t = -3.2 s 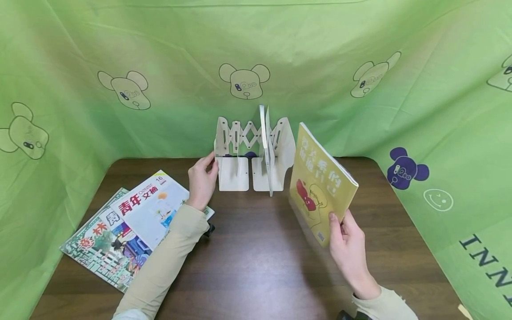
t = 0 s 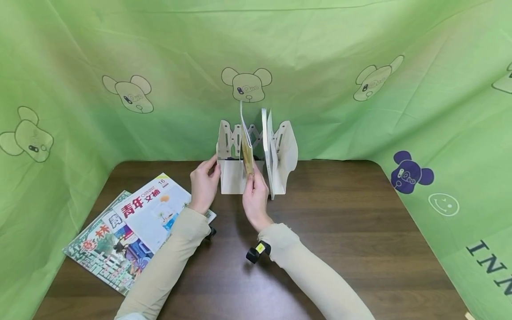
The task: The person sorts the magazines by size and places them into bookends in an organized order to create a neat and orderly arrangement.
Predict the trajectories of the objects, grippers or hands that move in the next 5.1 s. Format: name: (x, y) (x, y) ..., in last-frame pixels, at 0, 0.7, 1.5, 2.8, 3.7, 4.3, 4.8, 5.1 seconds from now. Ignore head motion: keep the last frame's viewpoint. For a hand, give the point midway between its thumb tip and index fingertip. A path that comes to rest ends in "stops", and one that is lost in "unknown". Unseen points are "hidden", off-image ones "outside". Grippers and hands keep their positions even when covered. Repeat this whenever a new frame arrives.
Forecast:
left hand: (231, 159) (232, 158) (232, 158) (232, 169) (252, 206) (251, 214) (210, 206) (183, 205)
right hand: (265, 166) (256, 168) (256, 169) (283, 187) (314, 154) (310, 149) stops

